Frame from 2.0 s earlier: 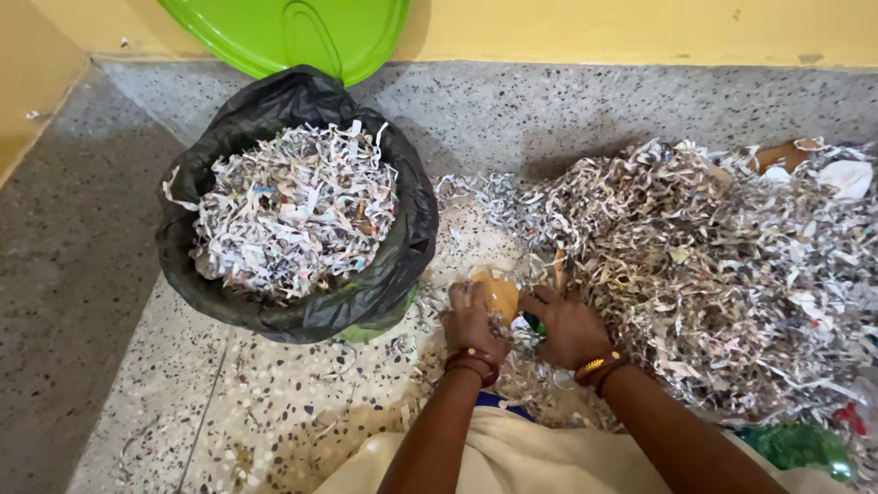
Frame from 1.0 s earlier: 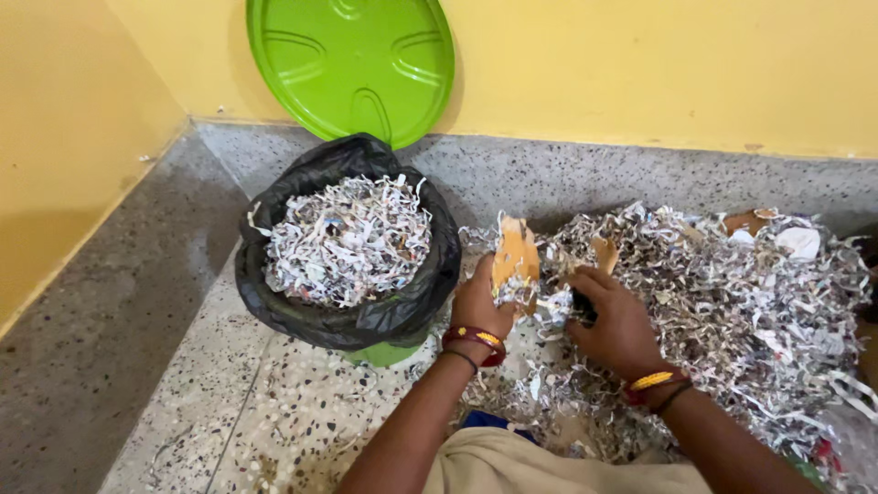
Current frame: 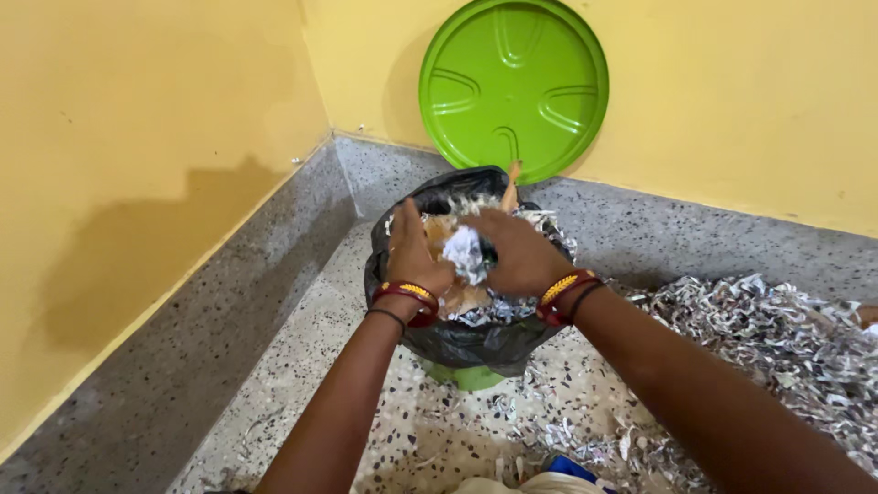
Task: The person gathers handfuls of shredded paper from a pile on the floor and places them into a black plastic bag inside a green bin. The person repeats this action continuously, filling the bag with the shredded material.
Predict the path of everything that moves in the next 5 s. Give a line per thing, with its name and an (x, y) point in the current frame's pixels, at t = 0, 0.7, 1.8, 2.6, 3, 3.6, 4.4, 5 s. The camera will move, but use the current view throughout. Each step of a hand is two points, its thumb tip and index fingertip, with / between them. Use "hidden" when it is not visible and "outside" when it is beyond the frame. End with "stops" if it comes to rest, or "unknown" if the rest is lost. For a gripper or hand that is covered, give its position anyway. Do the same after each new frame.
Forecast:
handful of shredded paper: hidden hidden hidden (824, 405) (824, 405) (814, 416) (855, 392) outside
left hand: (452, 260)/(411, 194) (480, 312)/(449, 253) (581, 272)/(540, 191) (782, 425)/(757, 335) (778, 432)/(761, 349) (735, 409)/(754, 388) (755, 362)/(760, 330) (754, 290)/(765, 266)
right hand: (480, 277)/(464, 214) (482, 308)/(456, 252) (696, 312)/(707, 250) (842, 456)/outside (816, 468)/(868, 390) (807, 466)/(825, 387) outside outside

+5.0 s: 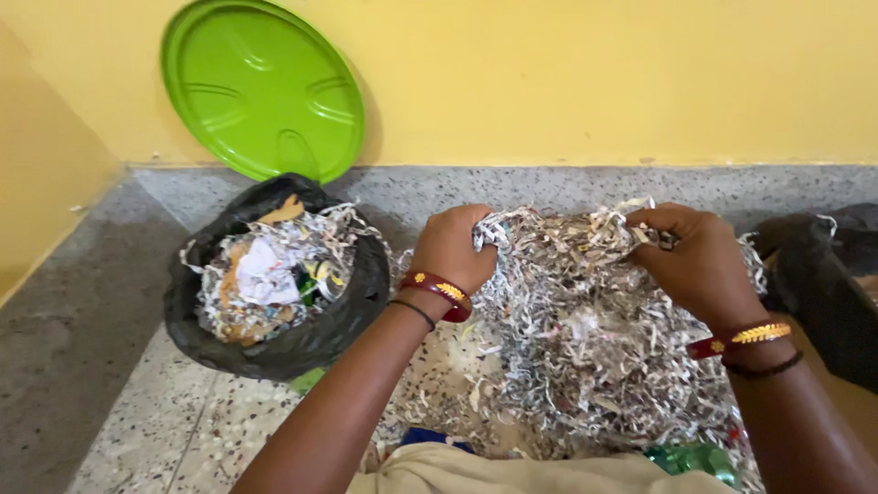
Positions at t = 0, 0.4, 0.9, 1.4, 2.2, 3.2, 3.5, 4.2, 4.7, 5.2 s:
handful of shredded paper: (562, 254) (457, 217) (197, 113) (299, 260) (308, 278) (293, 268) (279, 266) stops
left hand: (488, 243)/(493, 221) (384, 213)/(385, 185) (113, 135)/(101, 95) (288, 270)/(259, 221) (327, 329)/(303, 272) (320, 313)/(280, 245) (335, 270)/(285, 209) (504, 270)/(465, 211) (579, 312)/(546, 255) (598, 379)/(564, 299)
right hand: (637, 251)/(633, 225) (529, 214)/(520, 181) (257, 89)/(237, 58) (299, 272)/(294, 231) (323, 313)/(327, 290) (324, 286)/(317, 244) (349, 273)/(345, 220) (526, 268)/(543, 216) (620, 322)/(645, 275) (609, 376)/(624, 295)

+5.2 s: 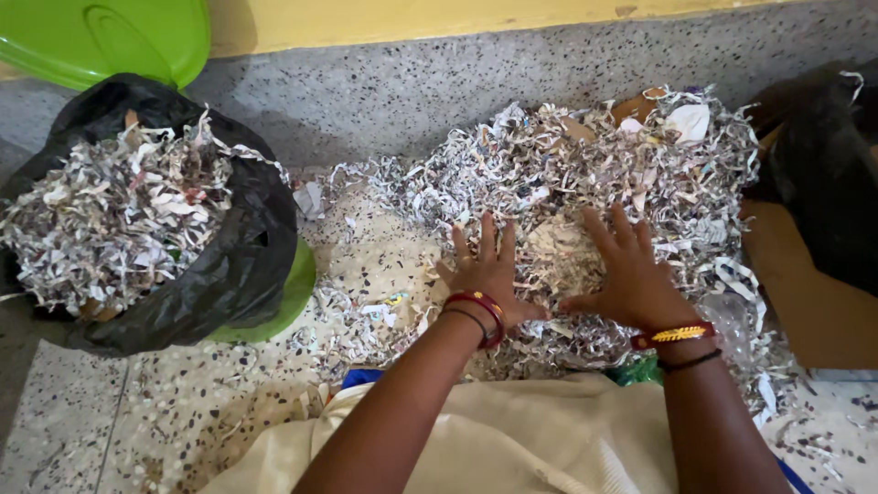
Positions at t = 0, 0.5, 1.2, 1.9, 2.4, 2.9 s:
handful of shredded paper: (556, 261) (543, 265) (538, 243) (342, 246) outside outside
left hand: (547, 321)/(509, 221) (523, 307)/(515, 256) (473, 260)/(477, 237) (321, 209)/(324, 180) outside outside
right hand: (563, 312)/(586, 210) (565, 298)/(548, 225) (605, 255)/(598, 205) (500, 229)/(450, 147) (21, 90)/outside outside

